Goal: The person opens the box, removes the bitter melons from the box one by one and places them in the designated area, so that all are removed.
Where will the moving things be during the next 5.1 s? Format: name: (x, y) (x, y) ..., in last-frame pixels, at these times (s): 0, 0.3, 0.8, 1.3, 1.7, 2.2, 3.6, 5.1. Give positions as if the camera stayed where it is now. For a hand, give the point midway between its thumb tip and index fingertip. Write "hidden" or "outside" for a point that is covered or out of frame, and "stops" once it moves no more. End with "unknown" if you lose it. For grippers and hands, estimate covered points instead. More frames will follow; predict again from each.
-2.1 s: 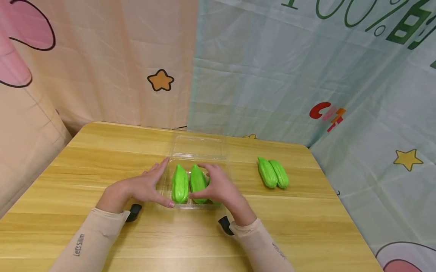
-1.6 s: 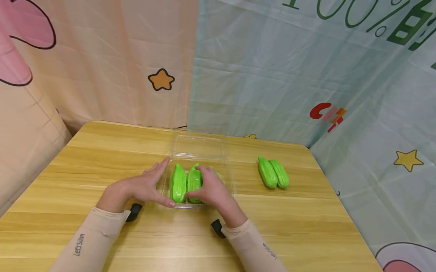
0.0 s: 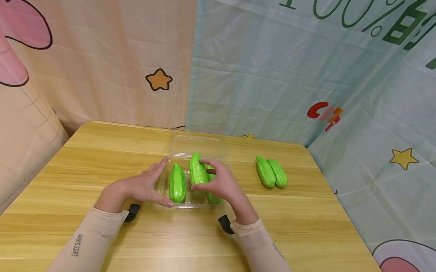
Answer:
green bitter melon: (198, 172) (206, 168) (221, 162) (237, 161) (243, 166) (248, 170) (252, 172) (253, 171)
right hand: (193, 175) (202, 170) (218, 163) (235, 162) (242, 166) (247, 170) (250, 167) (209, 176)

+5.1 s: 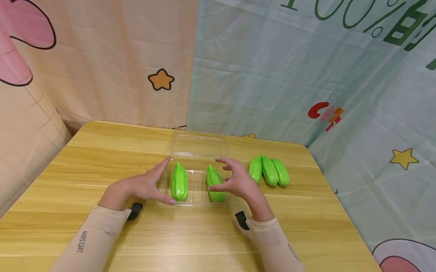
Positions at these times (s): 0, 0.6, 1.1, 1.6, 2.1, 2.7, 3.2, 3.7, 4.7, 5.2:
green bitter melon: (215, 184) (215, 184) (212, 184) (210, 182) (215, 176) (230, 171) (246, 172) (265, 175) (292, 192) (294, 205)
right hand: (210, 175) (206, 180) (205, 182) (204, 181) (209, 173) (227, 168) (244, 170) (264, 172) (290, 189) (292, 201)

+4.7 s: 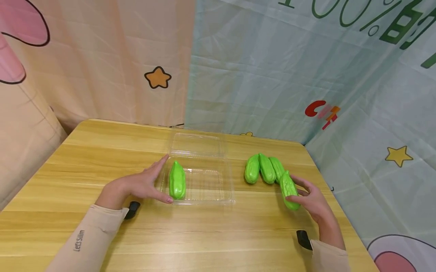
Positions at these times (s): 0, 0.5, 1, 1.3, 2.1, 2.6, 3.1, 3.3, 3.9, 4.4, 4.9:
green bitter melon: (289, 190) (291, 203) (290, 204) stops
right hand: (287, 187) (289, 198) (288, 200) (290, 198) (284, 178) (244, 171) (205, 173) (194, 177) (179, 182) (173, 180) (171, 182)

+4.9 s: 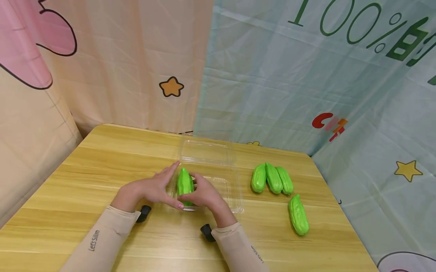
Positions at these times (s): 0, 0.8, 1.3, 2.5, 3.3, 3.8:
green bitter melon: (185, 187) (190, 185) (198, 181) (245, 187) (275, 206) hidden
right hand: (181, 186) (186, 184) (196, 179) (245, 186) (275, 204) unknown

